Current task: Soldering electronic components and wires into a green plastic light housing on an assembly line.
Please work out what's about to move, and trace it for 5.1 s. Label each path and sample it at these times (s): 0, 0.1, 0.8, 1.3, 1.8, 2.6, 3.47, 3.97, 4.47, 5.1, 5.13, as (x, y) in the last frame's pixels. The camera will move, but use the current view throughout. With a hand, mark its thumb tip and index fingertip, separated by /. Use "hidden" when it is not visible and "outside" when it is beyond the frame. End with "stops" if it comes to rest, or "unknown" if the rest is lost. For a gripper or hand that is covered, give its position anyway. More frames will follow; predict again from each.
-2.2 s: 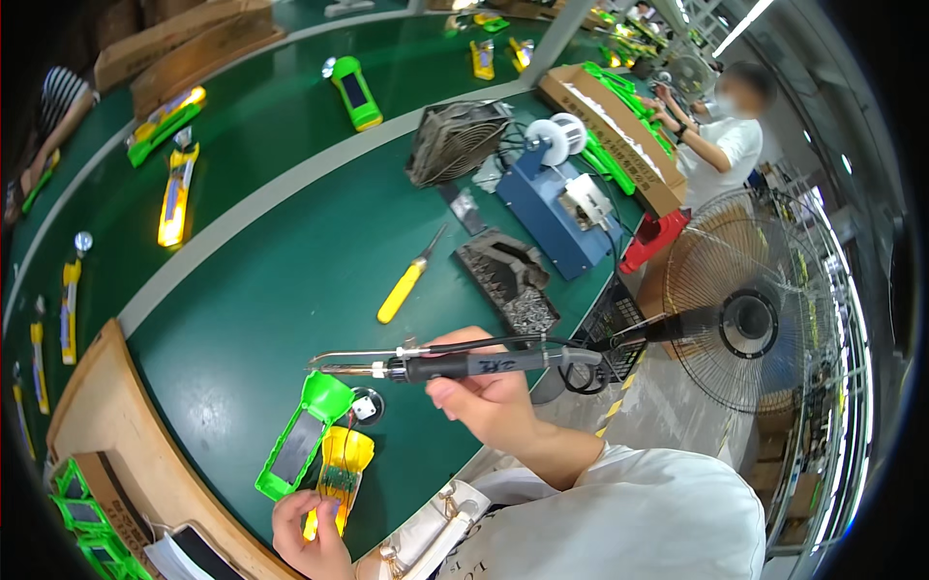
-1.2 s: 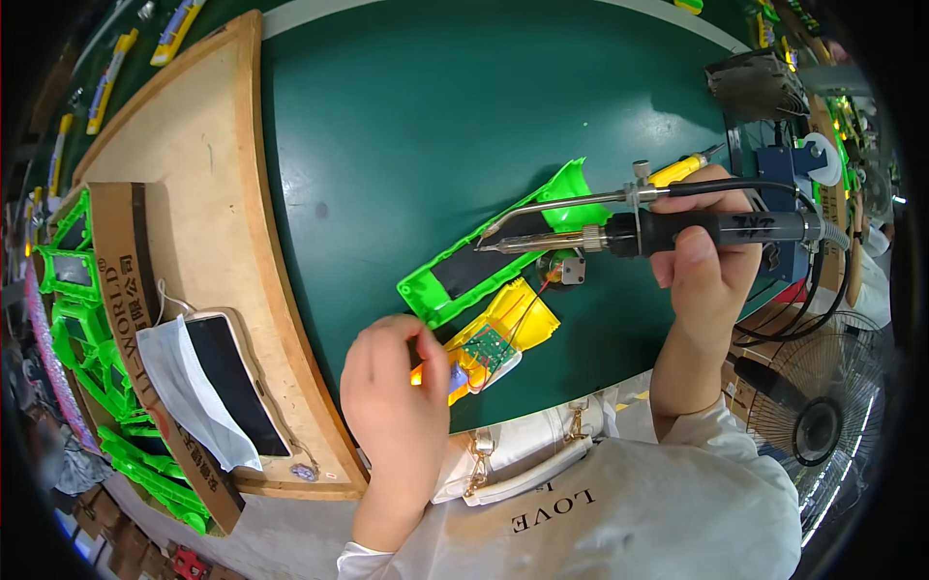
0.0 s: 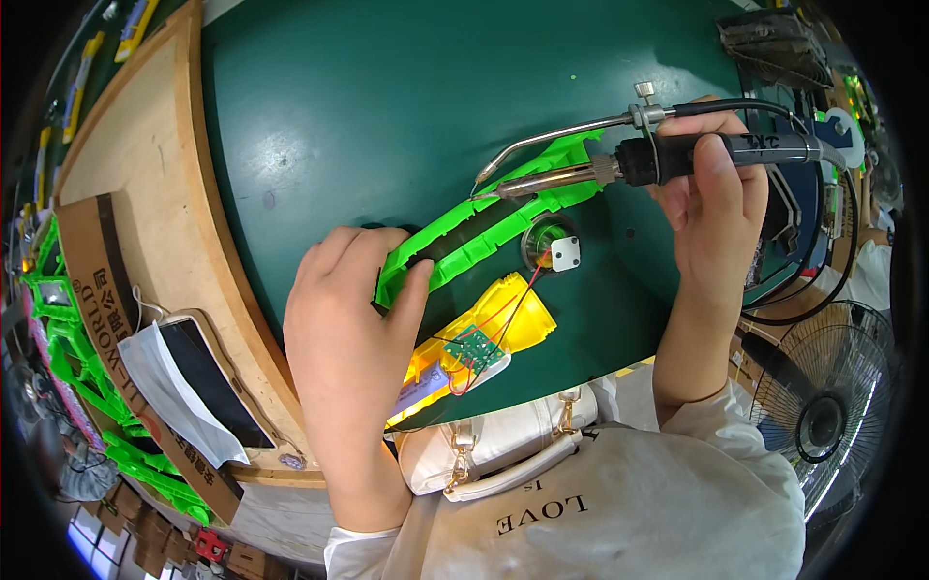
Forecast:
soldering iron with solder feed tube: (653, 159) (655, 160) (677, 164) (633, 195) (606, 209) (577, 219) (563, 240) (574, 220) stops
thin black wire: (437, 338) (437, 338) (426, 345) (374, 322) (421, 295) (421, 279) (421, 277) (427, 273) stops
left hand: (414, 270)/(397, 246) (412, 265)/(397, 248) (406, 373)/(377, 369) (375, 338)/(355, 327) (393, 311)/(388, 303) (388, 288)/(388, 277) stops
right hand: (691, 125)/(655, 122) (694, 128)/(656, 127) (724, 131)/(679, 124) (678, 162)/(643, 142) (625, 208)/(613, 173) (582, 222)/(571, 183) (601, 297)/(587, 201) (607, 255)/(598, 174) stops

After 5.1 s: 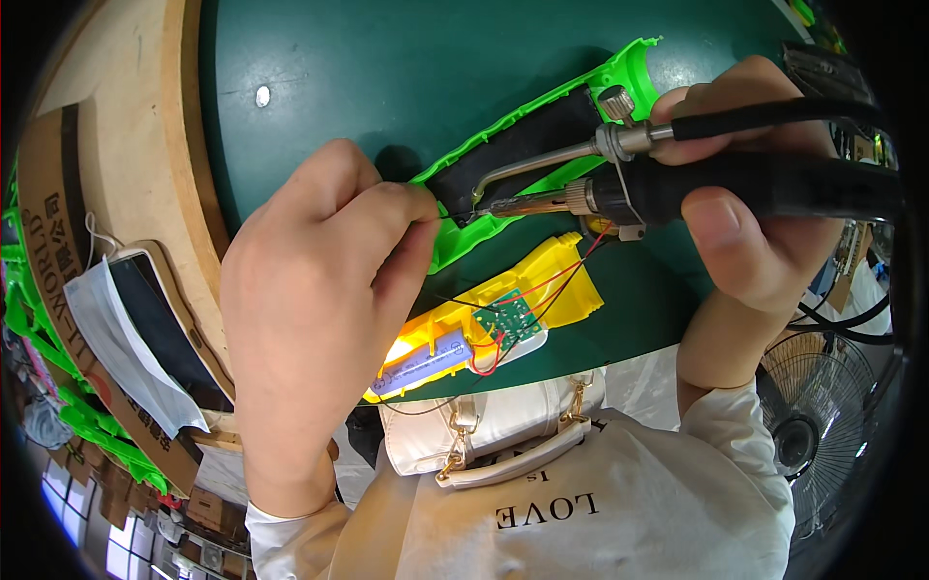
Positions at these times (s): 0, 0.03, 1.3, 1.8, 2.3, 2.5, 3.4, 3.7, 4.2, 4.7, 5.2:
soldering iron with solder feed tube: (660, 190) (660, 190) (665, 188) (663, 192) (665, 192) (669, 186) (661, 190) (813, 128) hidden (853, 149) (739, 204)
thin black wire: (446, 216) (446, 216) (450, 219) (449, 216) (449, 216) (449, 215) (448, 215) (443, 230) (453, 243) (442, 221) (445, 219)
left hand: (392, 231)/(404, 208) (393, 230)/(404, 208) (395, 232)/(406, 210) (394, 227)/(404, 209) (394, 228)/(406, 206) (395, 227)/(406, 204) (396, 228)/(403, 207) (393, 238)/(403, 220) (426, 271)/(417, 250) (411, 239)/(401, 232) (412, 239)/(405, 229)
right hand: (701, 238)/(693, 146) (703, 238)/(695, 146) (703, 234)/(700, 137) (709, 243)/(698, 145) (716, 242)/(703, 143) (722, 227)/(709, 135) (716, 238)/(700, 141) (867, 148)/(831, 98) unknown

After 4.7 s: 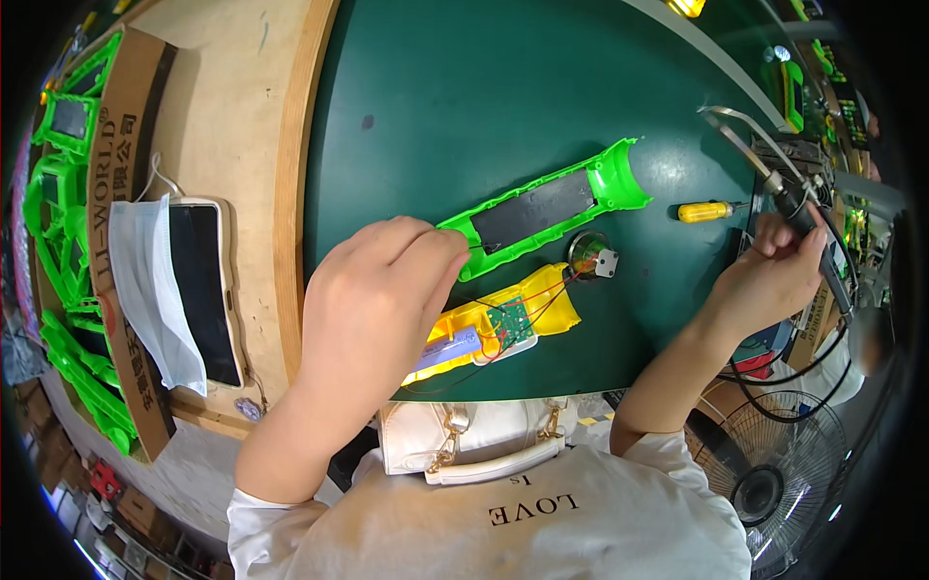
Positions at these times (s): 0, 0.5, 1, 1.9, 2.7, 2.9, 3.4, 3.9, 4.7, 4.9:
soldering iron with solder feed tube: (793, 210) (681, 245) (650, 252) (642, 238) (642, 236) (643, 236) (684, 221) (690, 158) (714, 166) (715, 173)
green housing half with black panel: (540, 210) (540, 210) (540, 210) (540, 210) (540, 210) (540, 210) (540, 210) (527, 214) (461, 238) (461, 238)
thin black wire: (476, 246) (476, 247) (479, 246) (483, 245) (481, 244) (480, 244) (479, 246) (478, 273) (478, 273) (453, 304)
right hand: (818, 229)/(798, 193) (696, 257)/(701, 222) (632, 254)/(641, 223) (632, 235)/(640, 211) (655, 238)/(640, 207) (655, 234)/(642, 206) (717, 213)/(697, 189) (710, 158)/(692, 166) (742, 173)/(718, 183) (743, 180)/(718, 183)

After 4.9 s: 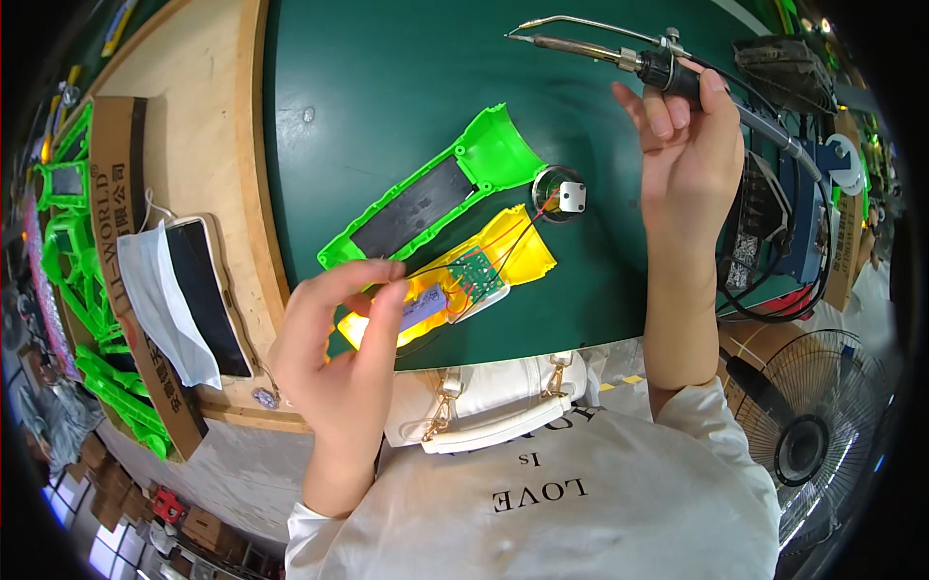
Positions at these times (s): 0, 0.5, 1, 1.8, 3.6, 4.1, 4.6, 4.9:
soldering iron with solder feed tube: (671, 74) (610, 131) (595, 135) (539, 150) (529, 153) (538, 153) (527, 157) (518, 154)
thin black wire: (402, 265) (357, 269) (390, 242) (393, 232) stops
left hand: (400, 292)/(377, 267) (349, 291)/(339, 284) (372, 254)/(368, 246) (361, 242)/(361, 229) stops
right hand: (707, 75)/(678, 84) (654, 102)/(610, 87) (632, 104)/(598, 96) (565, 140)/(544, 118) (549, 165)/(551, 138) (560, 163)/(543, 132) (544, 169)/(537, 129) (536, 169)/(534, 125)

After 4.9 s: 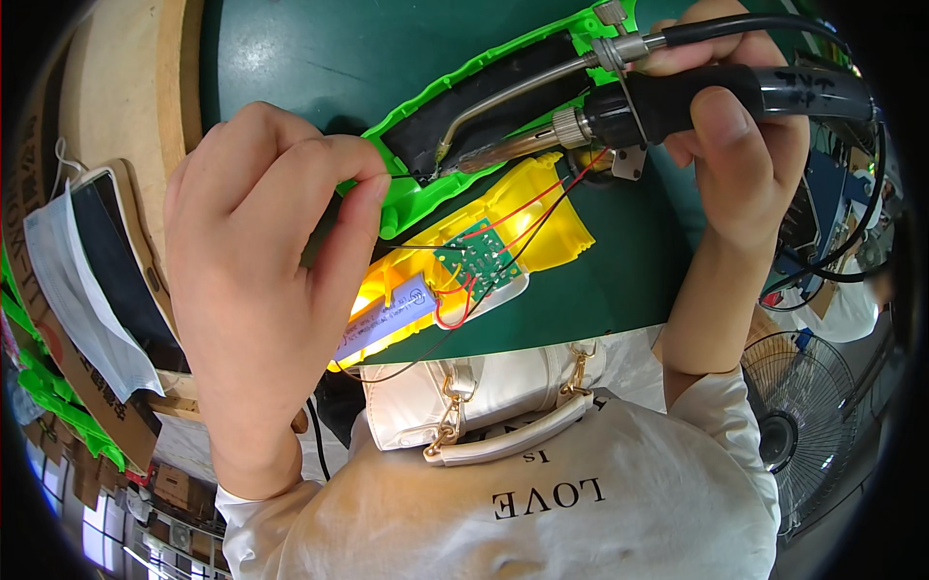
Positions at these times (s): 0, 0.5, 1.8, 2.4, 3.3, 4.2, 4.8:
soldering iron with solder feed tube: (649, 106) (652, 106) (756, 88) (702, 57) (689, 61) (807, 158) (728, 200)
green housing half with black panel: (493, 107) (493, 107) (493, 107) (480, 126) (441, 119) stops
thin black wire: (399, 175) (399, 178) (398, 183) (344, 243) hidden hidden hidden
thin red wire: hidden hidden (484, 235) (484, 235) (488, 220) (450, 146) (451, 140)
left hand: (340, 185)/(342, 168) (342, 187)/(344, 170) (357, 201)/(353, 181) (228, 320)/(208, 302) (471, 242)/(475, 197) (423, 189)/(421, 162) (420, 191)/(420, 156)
right hand: (692, 144)/(669, 72) (701, 136)/(659, 78) (817, 109)/(768, 64) (723, 48)/(690, 31) (733, 59)/(683, 23) (867, 206)/(822, 114) (694, 284)/(730, 161)

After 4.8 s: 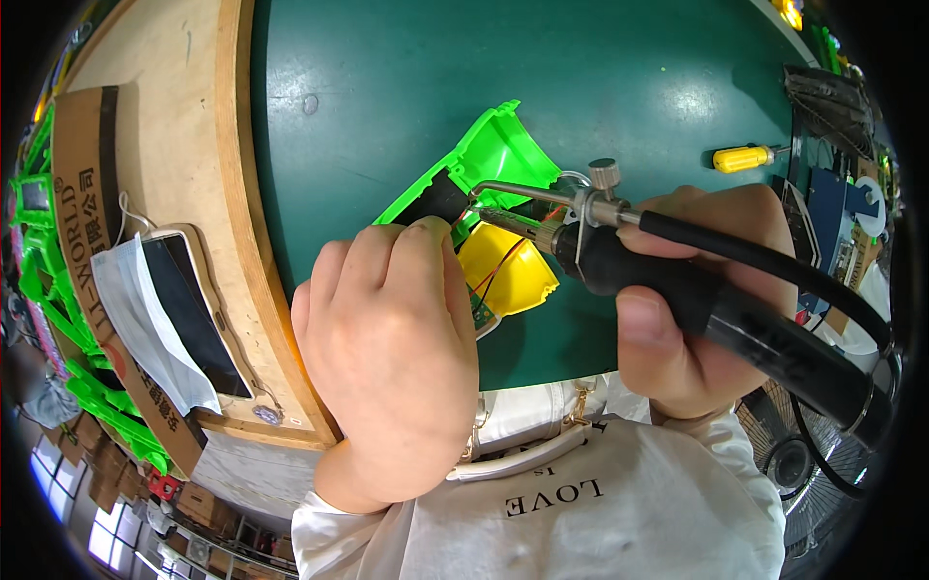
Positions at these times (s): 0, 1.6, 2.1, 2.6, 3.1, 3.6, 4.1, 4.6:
soldering iron with solder feed tube: (646, 271) (632, 277) (633, 275) (659, 270) (635, 277) (657, 294) (638, 283) (633, 281)
left hand: (436, 260)/(434, 234) (425, 252)/(425, 237) (425, 249)/(425, 238) (437, 248)/(433, 239) (427, 246)/(430, 235) (444, 251)/(432, 254) (431, 252)/(429, 241) unknown
right hand: (605, 339)/(660, 233) (612, 322)/(660, 225) (597, 325)/(653, 226) (612, 322)/(668, 220) (580, 338)/(642, 240) (608, 349)/(670, 247) (603, 328)/(654, 234) (606, 320)/(657, 235)

